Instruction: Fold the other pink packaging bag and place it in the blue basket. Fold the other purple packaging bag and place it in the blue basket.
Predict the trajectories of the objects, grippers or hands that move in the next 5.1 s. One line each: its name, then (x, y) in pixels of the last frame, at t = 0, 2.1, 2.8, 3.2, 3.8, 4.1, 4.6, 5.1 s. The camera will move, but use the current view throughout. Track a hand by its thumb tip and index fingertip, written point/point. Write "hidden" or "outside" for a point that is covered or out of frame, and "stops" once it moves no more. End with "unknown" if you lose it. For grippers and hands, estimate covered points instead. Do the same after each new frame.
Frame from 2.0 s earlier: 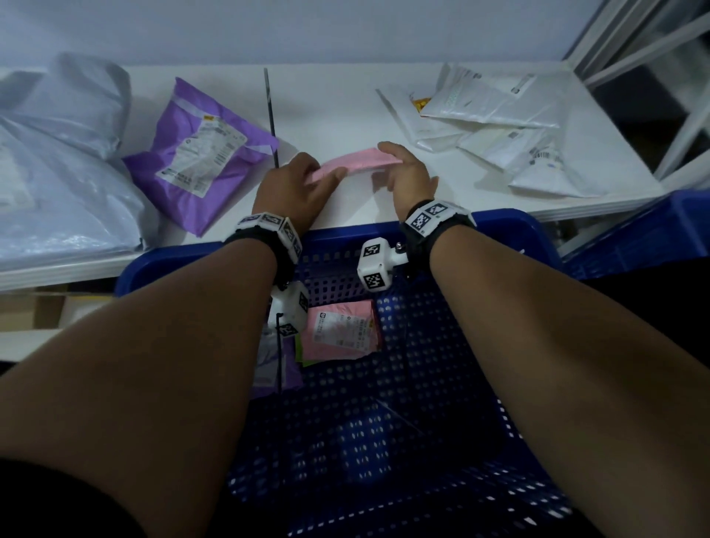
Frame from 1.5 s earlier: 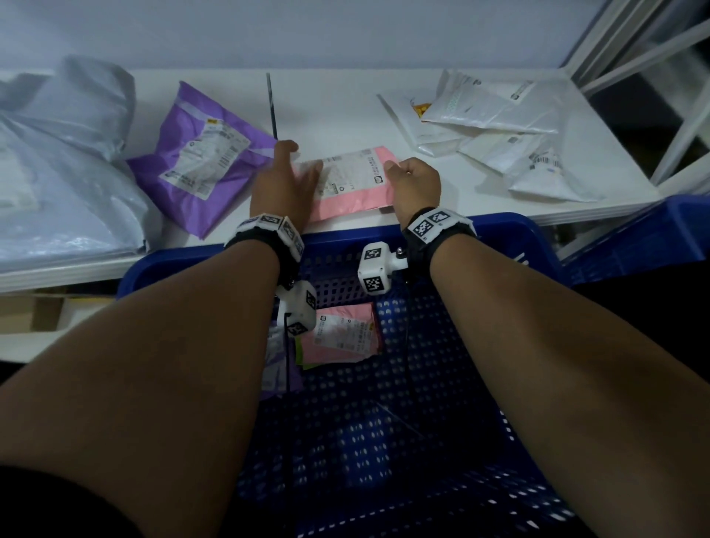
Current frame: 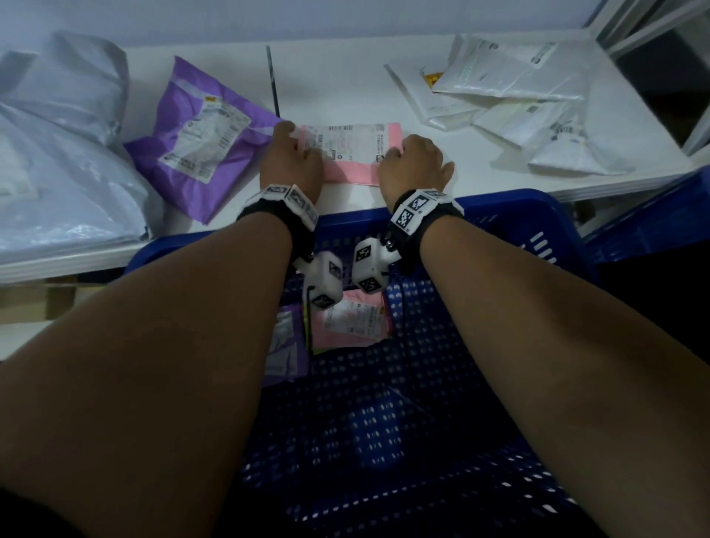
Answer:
pink packaging bag: (349, 152) (357, 329) (349, 313) (347, 315) (354, 323) stops
left hand: (307, 148)/(294, 130) (333, 333)/(319, 321) (352, 334)/(349, 317) (344, 324)/(334, 296) (339, 265)/(337, 272) (340, 241)/(335, 252) (246, 194)/(224, 175) (231, 178)/(184, 175)
right hand: (400, 151)/(401, 149) (386, 336)/(386, 338) (362, 329)/(354, 314) (356, 330)/(349, 297) (354, 283)/(360, 282) (368, 242)/(375, 248) (276, 183)/(279, 158) (269, 129)/(282, 96)

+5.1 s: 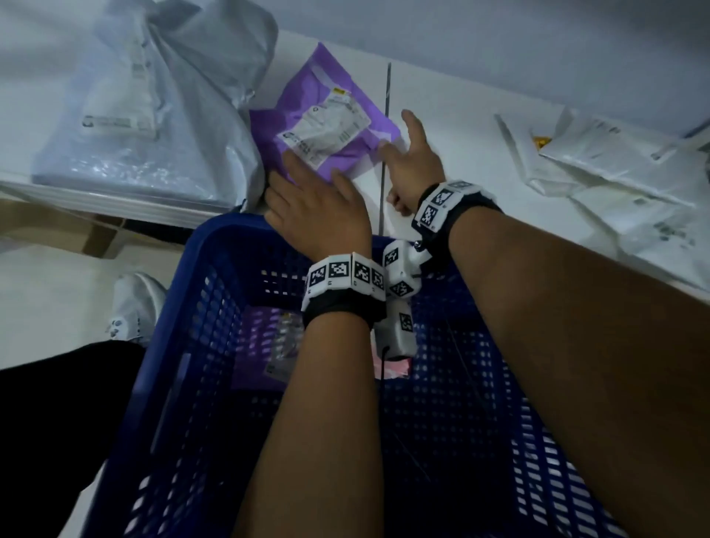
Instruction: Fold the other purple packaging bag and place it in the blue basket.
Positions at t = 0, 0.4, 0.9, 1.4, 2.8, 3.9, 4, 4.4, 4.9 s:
purple packaging bag: (323, 125) (330, 128) (364, 139) (423, 174) (419, 182) (417, 185) stops
left hand: (335, 176)/(289, 159) (333, 170)/(297, 162) (329, 164)/(310, 153) (374, 138)/(372, 131) (425, 189)/(412, 151) (425, 176)/(412, 145) stops
right hand: (385, 141)/(405, 113) (397, 152)/(393, 166) (421, 167)/(415, 179) (466, 211)/(463, 220) (428, 170)/(424, 175) (434, 174)/(428, 150) stops

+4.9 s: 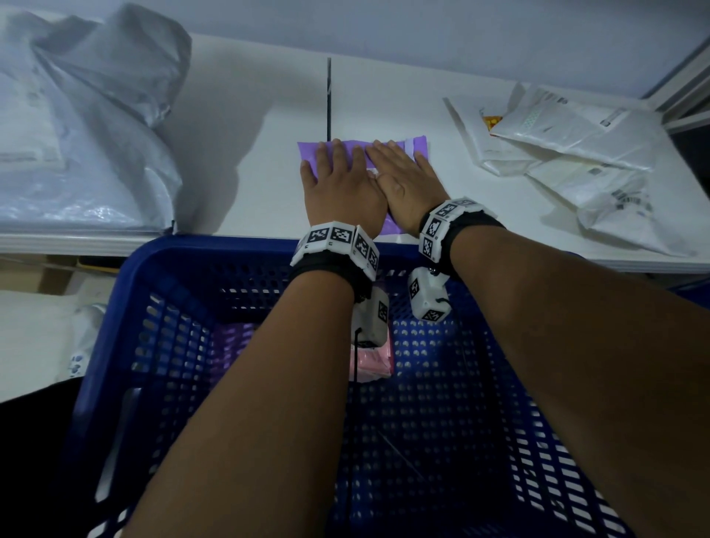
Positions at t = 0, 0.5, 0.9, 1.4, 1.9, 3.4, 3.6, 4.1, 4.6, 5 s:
purple packaging bag: (367, 184) (367, 184) (367, 185) (366, 184) (366, 183) (365, 186) (364, 187) (364, 184) (368, 187) (356, 172)
left hand: (371, 174)/(354, 145) (371, 174)/(354, 146) (370, 174)/(353, 147) (368, 175)/(352, 150) (369, 175)/(352, 150) (366, 173)/(336, 153) (352, 170)/(321, 149) (343, 170)/(319, 148) (344, 168)/(321, 149) (327, 168)/(301, 130)
right hand: (379, 170)/(372, 147) (377, 170)/(372, 148) (380, 171)/(371, 149) (377, 171)/(371, 149) (377, 171)/(371, 149) (382, 170)/(388, 145) (378, 173)/(387, 146) (357, 172)/(350, 153) (411, 177)/(416, 150) (382, 201)/(392, 153)

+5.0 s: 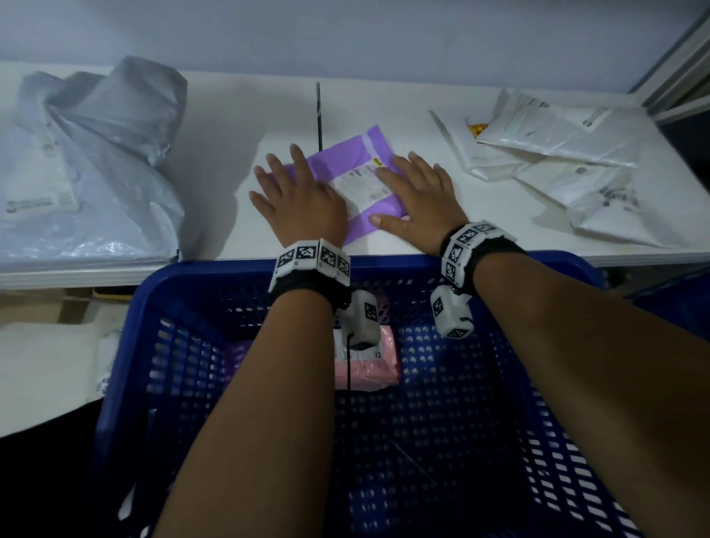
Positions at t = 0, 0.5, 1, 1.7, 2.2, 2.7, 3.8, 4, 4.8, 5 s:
purple packaging bag: (347, 189) (345, 187) (341, 186) (342, 184) (338, 168) (353, 189) (328, 198) (352, 206) (377, 203) (378, 206)
left hand: (319, 187)/(292, 154) (350, 189)/(322, 189) (389, 213)/(359, 166) (385, 220)/(337, 171) (338, 218)/(268, 176) (310, 214)/(274, 211) (280, 171)/(301, 197) (270, 150)/(303, 189) (370, 223)/(349, 175) (369, 219)/(347, 168)
right hand: (374, 215)/(381, 168) (392, 191)/(396, 165) (396, 195)/(396, 165) (398, 192)/(399, 163) (403, 193)/(404, 175) (406, 200)/(419, 212) (421, 198)/(428, 214) (386, 200)/(391, 220) (319, 198)/(333, 189) (335, 187)/(341, 164)

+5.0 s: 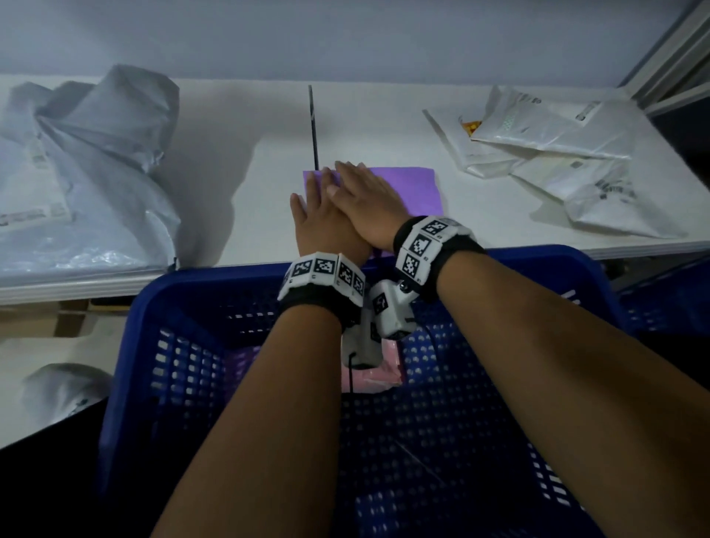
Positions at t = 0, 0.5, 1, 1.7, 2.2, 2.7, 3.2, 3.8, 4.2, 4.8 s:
purple packaging bag: (375, 206) (369, 209) (371, 208) (369, 205) (369, 207) (366, 207) (369, 209) (344, 196) (369, 205) (370, 207)
left hand: (367, 220)/(343, 169) (381, 212)/(331, 168) (387, 213)/(331, 168) (342, 206)/(315, 168) (386, 209)/(316, 169) (416, 216)/(409, 186) (345, 191)/(315, 166) (380, 207)/(360, 177) (345, 194)/(322, 193) (365, 190)/(343, 171)
right hand: (331, 188)/(337, 166) (393, 189)/(408, 164) (396, 187)/(410, 164) (338, 196)/(349, 171) (406, 205)/(415, 173) (421, 206)/(425, 176) (421, 205)/(422, 176) (417, 207)/(422, 174) (426, 201)/(429, 169) (414, 213)/(412, 186)

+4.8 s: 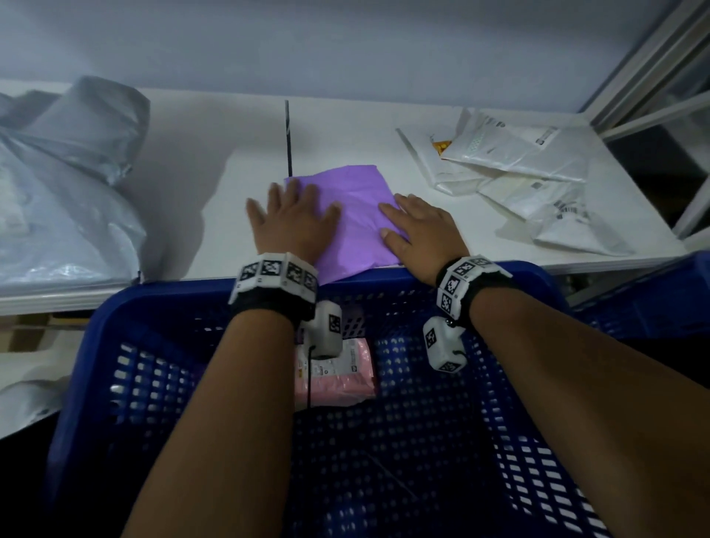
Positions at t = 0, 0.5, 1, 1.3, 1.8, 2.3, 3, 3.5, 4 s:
purple packaging bag: (343, 222) (315, 205) (342, 219) (338, 219) (339, 218) (351, 213) (367, 389) (342, 387) (290, 414)
left hand: (337, 206)/(316, 186) (284, 205)/(271, 168) (334, 210)/(316, 215) (346, 212)/(332, 188) (287, 212)/(248, 197) (280, 192)/(283, 199) (303, 368)/(305, 384) (287, 380)/(294, 406) (293, 409)/(275, 411)
right hand: (385, 229)/(384, 202) (391, 229)/(393, 198) (388, 224)/(387, 192) (377, 240)/(375, 207) (398, 219)/(416, 230) (417, 229)/(407, 233) (425, 400)/(429, 410) (381, 389)/(380, 404) (343, 437)/(323, 420)

